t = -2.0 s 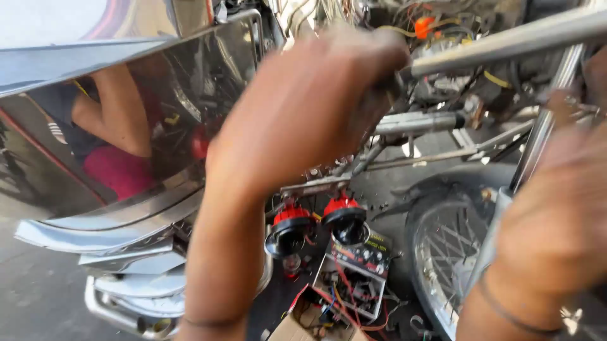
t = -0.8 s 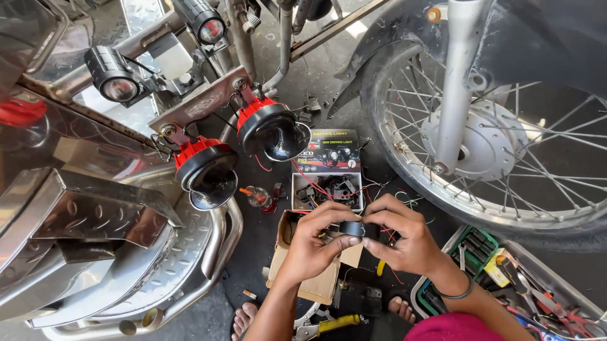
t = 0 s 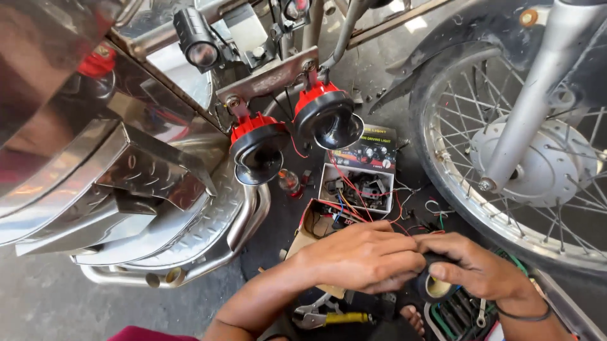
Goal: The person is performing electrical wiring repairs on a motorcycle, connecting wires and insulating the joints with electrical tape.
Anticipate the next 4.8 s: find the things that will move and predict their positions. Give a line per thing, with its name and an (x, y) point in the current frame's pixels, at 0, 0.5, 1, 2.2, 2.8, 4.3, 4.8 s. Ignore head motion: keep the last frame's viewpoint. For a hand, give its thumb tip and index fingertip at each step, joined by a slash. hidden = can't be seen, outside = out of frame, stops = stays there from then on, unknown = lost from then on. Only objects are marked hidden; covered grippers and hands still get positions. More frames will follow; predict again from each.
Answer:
black electrical tape roll: (434, 279) (434, 267) (429, 243) (313, 212) hidden hidden hidden
red and yellow spliced wires: (351, 197) (351, 197) (351, 197) (320, 193) (370, 191) (381, 186) (380, 197)
left hand: (412, 267)/(413, 264) (413, 270)/(417, 253) (416, 247)/(414, 240) (312, 222)/(313, 224) (327, 205)/(336, 205) (369, 196)/(374, 190) (365, 198)/(372, 196)
right hand: (434, 266)/(415, 259) (444, 259)/(421, 262) (436, 232)/(419, 238) (331, 185)/(327, 187) (376, 198)/(371, 200) (381, 186)/(378, 184) (383, 200)/(373, 197)

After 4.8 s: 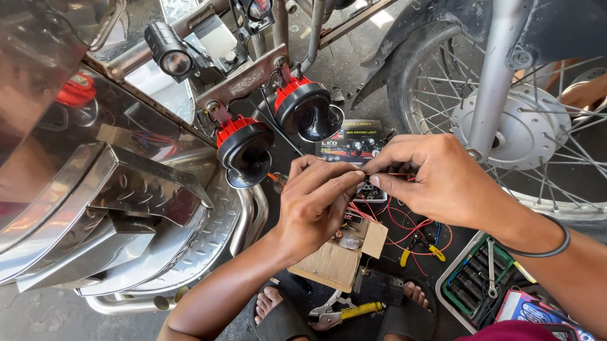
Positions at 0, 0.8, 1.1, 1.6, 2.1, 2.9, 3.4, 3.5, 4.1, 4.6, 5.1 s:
black electrical tape roll: hidden (357, 200) (357, 192) (353, 163) (356, 190) (335, 149) (350, 169) (345, 162) (350, 158) (345, 174) (341, 155)
red and yellow spliced wires: (367, 176) (361, 177) (365, 175) (359, 187) (361, 174) (359, 186) (357, 181) (352, 189) (351, 185) (353, 179) (360, 185)
left hand: (354, 181)/(360, 177) (353, 177)/(354, 181) (361, 189)/(364, 169) (339, 187)/(332, 119) (358, 203)/(355, 184) (352, 184)/(350, 135) (347, 200)/(345, 154) (331, 192)/(339, 127) (337, 189)/(339, 130) (350, 203)/(341, 156) (351, 191)/(348, 141)
right hand: (373, 181)/(363, 180) (369, 188)/(363, 173) (371, 177)/(371, 174) (369, 185)/(372, 183) (373, 174)/(372, 174) (360, 189)/(359, 186) (367, 184)/(368, 188) (363, 192)/(364, 193) (363, 187)/(362, 187) (365, 181)/(362, 180) (355, 191)/(356, 183)

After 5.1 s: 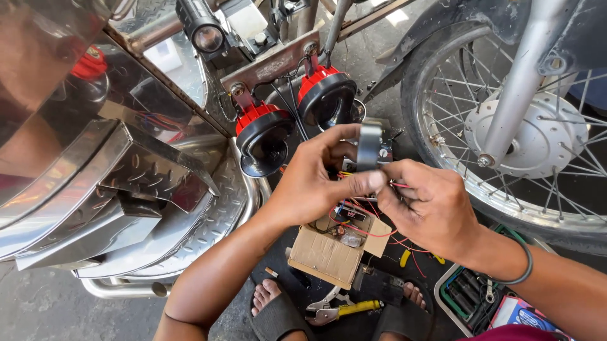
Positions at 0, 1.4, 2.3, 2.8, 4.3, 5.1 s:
black electrical tape roll: (369, 148) (368, 174) (371, 150) (385, 146) (365, 179) (367, 200)
red and yellow spliced wires: (383, 181) (375, 175) stops
left hand: (380, 185)/(375, 135) (370, 197)/(376, 149) (373, 183)/(374, 168) (364, 172)/(371, 178) (367, 189)/(373, 168) (367, 186)/(369, 180)
right hand: (377, 187)/(378, 179) (386, 178)/(385, 173) (387, 180)/(386, 178) (389, 150)/(378, 156) (381, 180)/(386, 179) (388, 175)/(388, 171)

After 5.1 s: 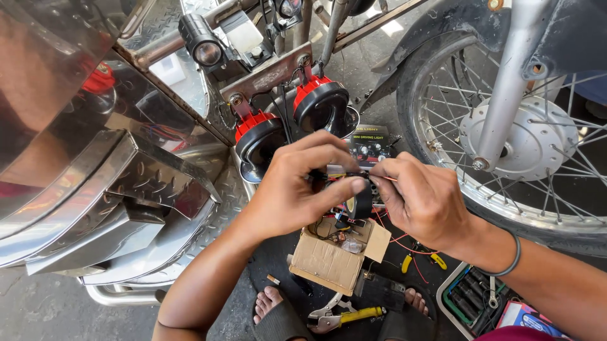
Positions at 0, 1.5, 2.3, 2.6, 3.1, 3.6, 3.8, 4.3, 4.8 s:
black electrical tape roll: (358, 198) (358, 208) (353, 156) (357, 149) (366, 166) (355, 157) (359, 148) (354, 161) (346, 190)
red and yellow spliced wires: (365, 174) (371, 180) (364, 173) (360, 176) (345, 178) (354, 177) (360, 174) (361, 174) (378, 176)
left hand: (358, 185)/(360, 179) (333, 208)/(364, 182) (352, 178)/(362, 170) (345, 179)/(360, 171) (359, 183)/(352, 168) (364, 188)/(356, 174) (355, 174)/(354, 169) (349, 185)/(353, 159) (342, 215)/(367, 182)
right hand: (380, 175)/(380, 171) (374, 185)/(378, 172) (375, 160)/(364, 176) (364, 151)/(354, 160) (370, 187)/(371, 172) (372, 179)/(376, 173) (373, 178)/(377, 173) stops

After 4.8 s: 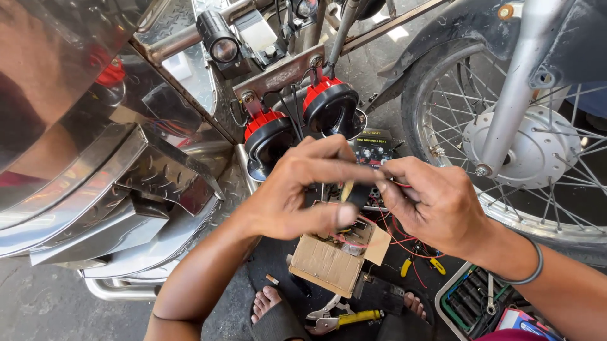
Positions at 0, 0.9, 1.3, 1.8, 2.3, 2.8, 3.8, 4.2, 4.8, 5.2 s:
black electrical tape roll: (356, 193) (356, 192) (363, 174) (357, 194) (360, 167) (353, 183) (359, 152) (372, 147) (374, 204) (363, 158)
red and yellow spliced wires: (384, 180) (368, 185) (361, 190) (364, 179) (357, 197) (370, 176) (366, 173) (361, 176) (359, 173) (348, 178)
left hand: (352, 217)/(375, 185) (364, 208)/(360, 179) (339, 196)/(358, 127) (369, 222)/(368, 171) (354, 207)/(369, 136) (348, 195)/(357, 191) (349, 172)/(359, 173) (355, 173)/(359, 179) (354, 178)/(365, 172) (356, 187)/(354, 176)
right hand: (383, 183)/(382, 181) (376, 191)/(379, 190) (377, 191)/(374, 182) (377, 182)/(376, 182) (368, 203)/(379, 201) (373, 187)/(372, 193) (377, 173)/(371, 184) (378, 150)/(376, 177) (388, 164)/(375, 171) (372, 173)/(368, 176)

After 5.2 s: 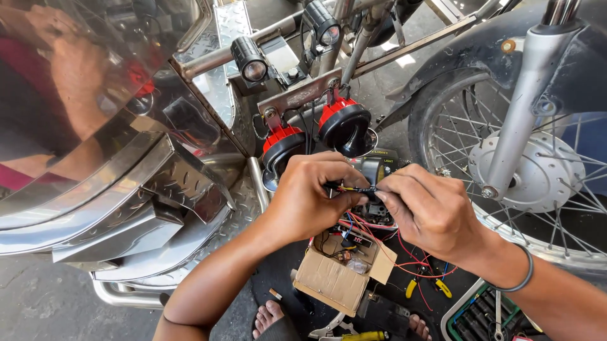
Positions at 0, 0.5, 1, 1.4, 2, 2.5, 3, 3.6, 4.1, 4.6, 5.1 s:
black electrical tape roll: (376, 171) (382, 158) (388, 187) (375, 201) (383, 193) (391, 171) (387, 185) (483, 222) (440, 202) (440, 194) (420, 179)
red and yellow spliced wires: (361, 189) (375, 184) (361, 189) (370, 192) (388, 171) (394, 156) (397, 158) (410, 152) (392, 185) (403, 186) (401, 200)
left hand: (368, 198)/(367, 188) (367, 180)/(368, 180) (370, 190)/(377, 173) (382, 208)/(376, 186) (382, 174)/(381, 166) (387, 160)/(387, 156) (403, 163)/(408, 158) (410, 156)/(393, 159) (387, 193)/(392, 152) (400, 189)/(396, 172) (419, 194)/(418, 183)
right hand: (384, 186)/(380, 188) (384, 163)/(384, 184) (395, 193)/(399, 167) (387, 189)/(392, 187) (396, 176)/(397, 170) (396, 205)/(406, 180) (390, 187)/(372, 189) (458, 237)/(443, 235) (413, 197)/(434, 212) (408, 192)/(434, 208) (412, 194)/(418, 191)

